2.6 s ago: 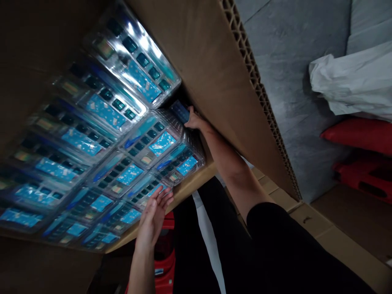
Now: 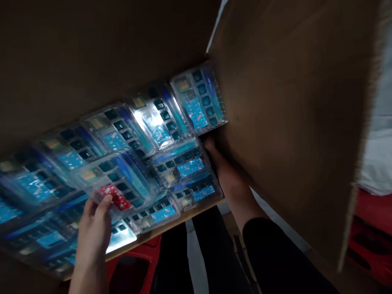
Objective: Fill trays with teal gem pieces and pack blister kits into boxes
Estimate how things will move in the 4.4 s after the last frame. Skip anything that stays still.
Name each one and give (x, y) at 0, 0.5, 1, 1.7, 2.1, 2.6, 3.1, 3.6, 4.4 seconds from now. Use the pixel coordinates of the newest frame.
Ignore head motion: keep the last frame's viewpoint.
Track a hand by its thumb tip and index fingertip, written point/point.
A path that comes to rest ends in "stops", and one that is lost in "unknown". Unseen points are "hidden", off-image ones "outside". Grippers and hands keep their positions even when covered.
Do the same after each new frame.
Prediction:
clear blister kit with red packet: (118, 183) (116, 183) (115, 182) (113, 193) stops
clear blister kit with red packet: hidden hidden hidden (240, 222) (192, 198) (165, 163) stops
right hand: (199, 137)/(202, 132) (197, 134)/(199, 132) (202, 136)/(204, 134) (251, 239)/(266, 192) (204, 207)/(211, 164) (170, 160)/(176, 131) (184, 171)/(184, 153) (221, 287)/(216, 263) outside/(235, 265)

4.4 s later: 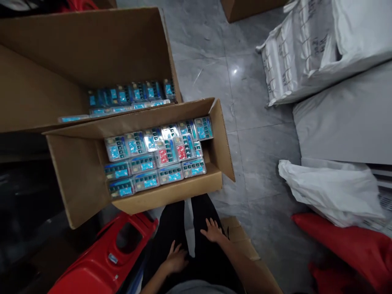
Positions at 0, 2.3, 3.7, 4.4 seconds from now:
red plastic stool: (107, 257) hidden outside outside
right hand: (201, 230)/(206, 219) (28, 280)/(39, 263) unknown

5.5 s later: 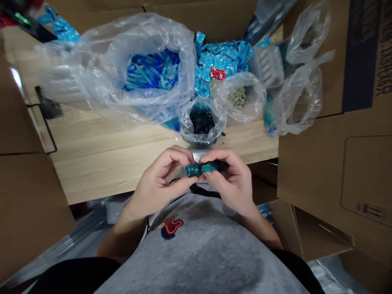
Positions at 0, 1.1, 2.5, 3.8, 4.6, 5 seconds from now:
left hand: (194, 175)/(190, 171) (186, 172)/(184, 174) (184, 144)/(182, 148) (193, 170)/(196, 164) (169, 156)/(173, 158) (176, 159)/(179, 160)
right hand: (203, 168)/(202, 163) (210, 170)/(201, 163) (196, 164)/(195, 151) (196, 165)/(193, 156) (195, 168)/(193, 164) (193, 167)/(191, 161)

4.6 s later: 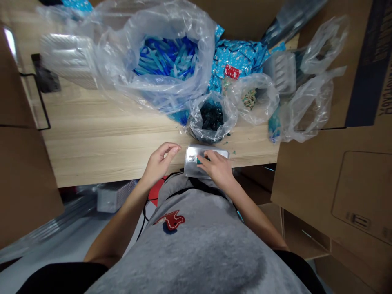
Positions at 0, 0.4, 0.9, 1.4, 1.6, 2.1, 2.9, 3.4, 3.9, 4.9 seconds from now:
handful of teal gem pieces: (205, 159) (205, 159) (210, 159) (216, 162) (216, 158) (215, 151) (214, 160) (257, 175) (219, 176) hidden
left hand: (178, 148)/(180, 150) (184, 152)/(186, 154) (195, 156)/(198, 156) (204, 161)/(204, 159) (205, 153)/(204, 156) (206, 150)/(208, 146) (194, 157)/(205, 158) (181, 167)/(188, 167) (203, 172)/(220, 168) (185, 163)/(187, 162)
right hand: (200, 163)/(198, 159) (198, 163)/(197, 156) (206, 160)/(200, 148) (208, 164)/(205, 155) (212, 159)/(209, 151) (208, 152)/(208, 147) (206, 159)/(207, 157) (245, 168)/(241, 170) (207, 178)/(203, 168) (190, 162)/(189, 161)

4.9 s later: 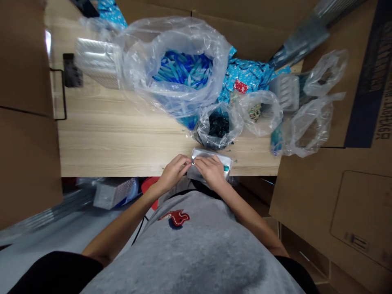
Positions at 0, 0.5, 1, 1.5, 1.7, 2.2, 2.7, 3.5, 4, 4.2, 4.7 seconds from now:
clear tray with row of teal gems: (210, 165) (210, 165) (210, 165) (216, 170) (215, 168) (164, 138) (183, 148) hidden hidden hidden hidden
handful of teal gem pieces: hidden hidden hidden hidden (241, 183) (236, 167) (231, 176) (232, 179) (256, 229) (255, 247) hidden
left hand: (190, 165)/(192, 164) (197, 174)/(197, 174) (201, 177)/(200, 182) (203, 183)/(203, 186) (205, 182)/(215, 180) (167, 145)/(170, 141) (215, 175)/(225, 174) (231, 188)/(227, 182) (249, 231)/(250, 224) (253, 252)/(251, 241) (250, 274)/(240, 256)
right hand: (195, 165)/(194, 164) (196, 165)/(192, 161) (241, 168)/(237, 165) (229, 187)/(231, 163) (230, 183)/(230, 160) (233, 171)/(231, 156) (230, 181)/(228, 152) (226, 181)/(228, 159) (259, 237)/(262, 220) (261, 258)/(264, 244) (246, 265)/(246, 259)

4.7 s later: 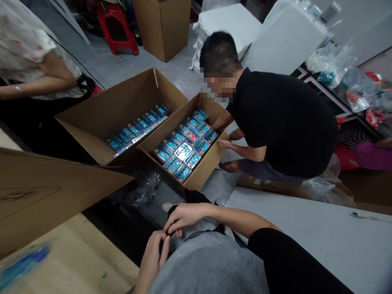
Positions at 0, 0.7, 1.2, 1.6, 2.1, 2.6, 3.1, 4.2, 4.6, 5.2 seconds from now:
handful of teal gem pieces: hidden hidden (167, 201) (135, 180) (133, 208) (167, 206) (162, 211) (155, 212) (157, 216) (128, 223)
left hand: (169, 238)/(168, 243) (174, 197)/(173, 205) (171, 195)/(172, 198) (131, 181)/(136, 186) (134, 206)/(140, 204) (167, 207)/(170, 204) (161, 212)/(165, 209) (155, 216)/(156, 211) (161, 219)/(157, 218) (122, 226)/(127, 225)
right hand: (171, 225)/(167, 228) (184, 172)/(184, 175) (180, 176)/(180, 178) (195, 141)/(193, 150) (178, 159)/(179, 170) (163, 201)/(166, 203) (157, 207)/(160, 210) (157, 216)/(154, 214) (160, 217)/(159, 217) (162, 203)/(166, 206)

